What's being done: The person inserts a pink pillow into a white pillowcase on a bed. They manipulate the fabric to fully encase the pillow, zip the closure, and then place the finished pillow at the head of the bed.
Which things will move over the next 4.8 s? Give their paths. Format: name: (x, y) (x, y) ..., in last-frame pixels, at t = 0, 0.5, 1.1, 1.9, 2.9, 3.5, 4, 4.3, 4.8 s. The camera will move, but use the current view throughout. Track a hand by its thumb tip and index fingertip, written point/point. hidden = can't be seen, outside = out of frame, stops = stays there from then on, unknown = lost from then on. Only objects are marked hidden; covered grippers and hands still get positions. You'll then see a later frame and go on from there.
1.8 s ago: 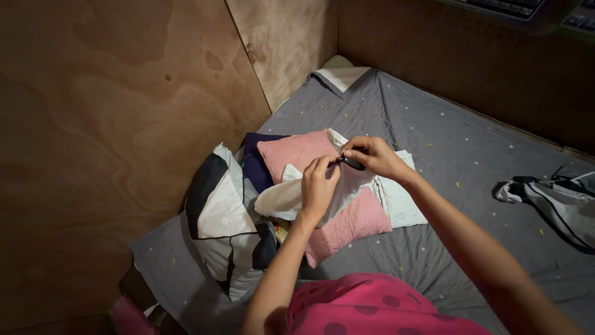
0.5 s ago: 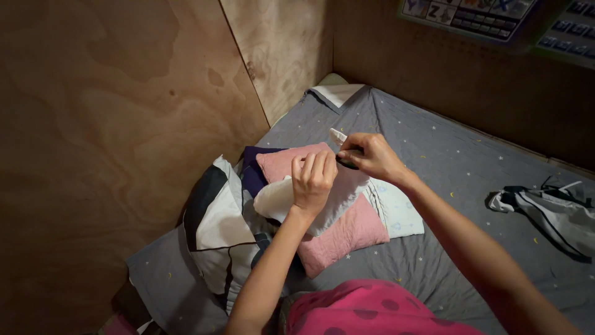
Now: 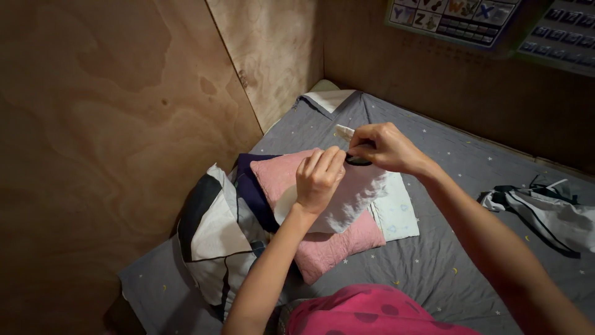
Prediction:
white zippered pillowcase: (342, 194) (373, 178) (355, 187) (287, 200) (202, 186) (267, 164) (289, 146) (305, 154) (339, 152)
pink pillow: (318, 216) (318, 216) (318, 216) (318, 216) (290, 202) (297, 243) (311, 227) (318, 214) (332, 215)
left hand: (339, 164)/(341, 152) (304, 185)/(305, 176) (321, 180)/(323, 175) (242, 193)/(248, 195) (180, 161)/(176, 157) (268, 134)/(263, 126) (278, 162)/(278, 154) (271, 208)/(269, 202) (277, 197)/(280, 183)
right hand: (353, 152)/(354, 149) (437, 107)/(438, 107) (381, 117)/(380, 121) (303, 136)/(306, 137) (292, 168)/(293, 163) (291, 215)/(281, 205) (307, 158)/(296, 145) (343, 145)/(338, 131) (361, 146)/(353, 136)

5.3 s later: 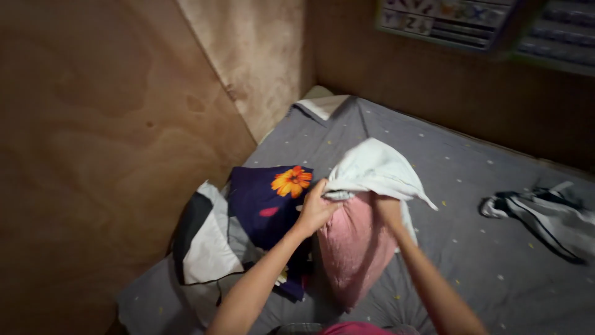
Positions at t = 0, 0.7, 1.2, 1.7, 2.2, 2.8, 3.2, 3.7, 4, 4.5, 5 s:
white zippered pillowcase: (376, 171) (395, 153) (396, 163) (460, 127) (445, 135) (405, 154) (336, 188) (306, 200) (300, 206) (306, 153) (290, 177)
pink pillow: (357, 242) (388, 243) (382, 246) (392, 218) (404, 230) (394, 240) (370, 260) (354, 261) (357, 265) (385, 192) (320, 236)
left hand: (341, 203)/(335, 183) (387, 174)/(385, 166) (389, 196)/(413, 183) (363, 164)/(370, 154) (406, 135)/(411, 128) (401, 165)/(399, 150) (331, 205)/(333, 200) (340, 221)/(329, 210) (340, 204)/(337, 203) (301, 154)/(305, 151) (277, 245)/(272, 243)
right hand: (363, 190)/(381, 167) (395, 196)/(406, 170) (385, 192)/(386, 179) (452, 134)/(465, 116) (441, 148)/(450, 134) (374, 172)/(379, 159) (321, 212)/(321, 199) (401, 241)/(415, 253) (394, 247)/(394, 260) (373, 181)/(374, 171) (320, 290)/(310, 268)

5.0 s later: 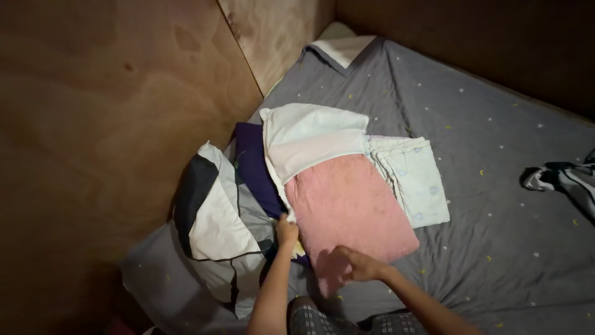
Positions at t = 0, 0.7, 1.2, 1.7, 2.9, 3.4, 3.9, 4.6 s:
white zippered pillowcase: (311, 138) (292, 138) (276, 135) (283, 133) (301, 157) (334, 121) (331, 90) (384, 63)
pink pillow: (346, 210) (336, 203) (321, 201) (324, 196) (352, 236) (358, 198) (355, 195) (361, 177)
left hand: (293, 216)/(288, 213) (291, 197)/(292, 197) (287, 176)/(279, 163) (281, 170)/(280, 165) (358, 176)/(354, 171) (377, 182)/(384, 175) (421, 148)/(422, 145) (287, 135)/(289, 135)
right hand: (345, 271)/(334, 246) (304, 174)/(306, 173) (292, 175)/(289, 176) (288, 178)/(287, 168) (364, 198)/(368, 197) (359, 165)/(350, 157) (379, 140)/(378, 122) (434, 96)/(431, 77)

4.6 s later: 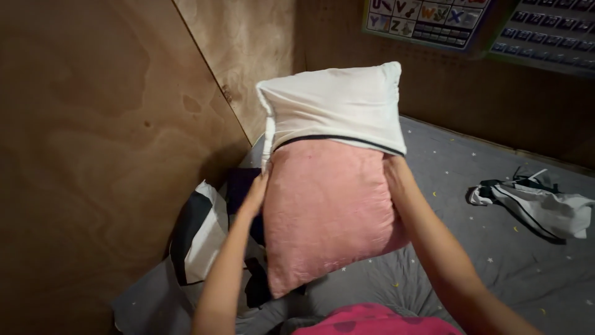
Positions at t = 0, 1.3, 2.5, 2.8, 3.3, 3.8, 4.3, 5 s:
white zippered pillowcase: (335, 108) (315, 225) (325, 246) (313, 258) (316, 235) (307, 237) (295, 247) (296, 277)
pink pillow: (331, 195) (360, 221) (372, 220) (360, 234) (349, 207) (314, 194) (294, 202) (305, 242)
left hand: (269, 165)/(271, 167) (325, 187)/(329, 188) (326, 216)/(324, 216) (326, 231)/(321, 227) (311, 201)/(309, 198) (317, 220)/(313, 206) (321, 220)/(321, 210) (288, 265)/(288, 237)
right hand: (373, 127)/(370, 115) (357, 216)/(367, 186) (365, 203)/(354, 186) (333, 237)/(319, 222) (380, 233)/(369, 193) (317, 195)/(316, 188) (301, 212)/(296, 205) (315, 228)/(316, 238)

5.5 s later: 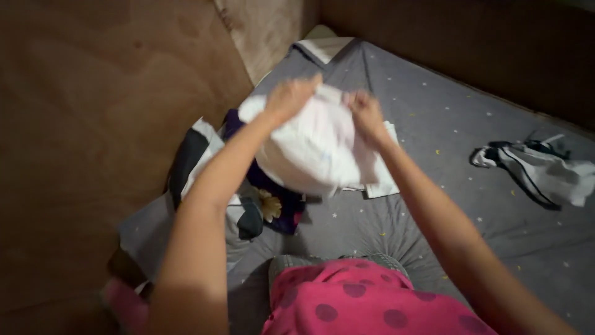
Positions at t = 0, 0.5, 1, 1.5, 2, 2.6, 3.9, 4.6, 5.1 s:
white zippered pillowcase: (314, 140) (337, 86) (329, 129) (332, 123) (341, 141) (336, 148) (331, 158) (352, 129) (363, 136)
pink pillow: (316, 140) (334, 124) (326, 159) (331, 154) (322, 184) (338, 196) (329, 199) (336, 177) (346, 185)
left hand: (312, 86)/(318, 81) (324, 168)/(320, 155) (343, 174)/(344, 157) (338, 164)/(333, 148) (340, 156)/(336, 145) (333, 177)/(331, 173) (317, 175)/(310, 171) (322, 165)/(325, 170) (370, 119)/(373, 128)
right hand: (345, 97)/(345, 103) (360, 163)/(361, 163) (350, 197)/(344, 190) (337, 142)/(339, 130) (330, 142)/(328, 141) (336, 173)/(338, 166) (368, 177)/(364, 180) (357, 104)/(353, 110) (374, 112)/(380, 121)

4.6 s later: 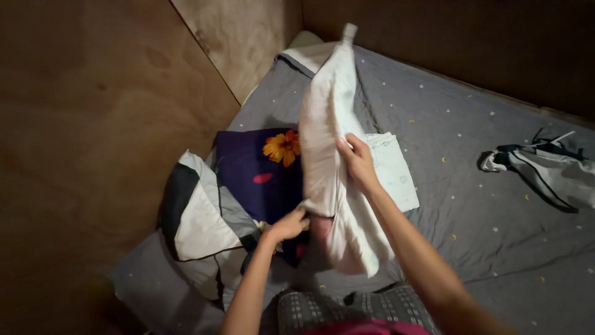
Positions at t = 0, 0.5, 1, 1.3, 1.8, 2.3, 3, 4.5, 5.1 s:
white zippered pillowcase: (337, 166) (349, 178) (307, 176) (326, 181) (325, 181) (312, 149) (312, 153) (298, 158) (294, 158)
pink pillow: (324, 221) (335, 235) (293, 238) (334, 221) (338, 232) (324, 202) (313, 176) (323, 193) (324, 198)
left hand: (306, 207)/(312, 207) (355, 164)/(359, 163) (295, 176)/(279, 158) (300, 205)/(292, 198) (306, 197)/(299, 196) (282, 192)/(278, 191) (299, 203)/(304, 204) (309, 146)/(313, 130) (327, 144)/(325, 138)
right hand: (338, 141)/(335, 147) (359, 152)/(367, 160) (354, 142)/(350, 145) (384, 188)/(383, 183) (366, 185)/(368, 191) (361, 165)/(365, 162) (308, 186)/(310, 174) (312, 170)/(316, 167) (313, 163)/(317, 160)

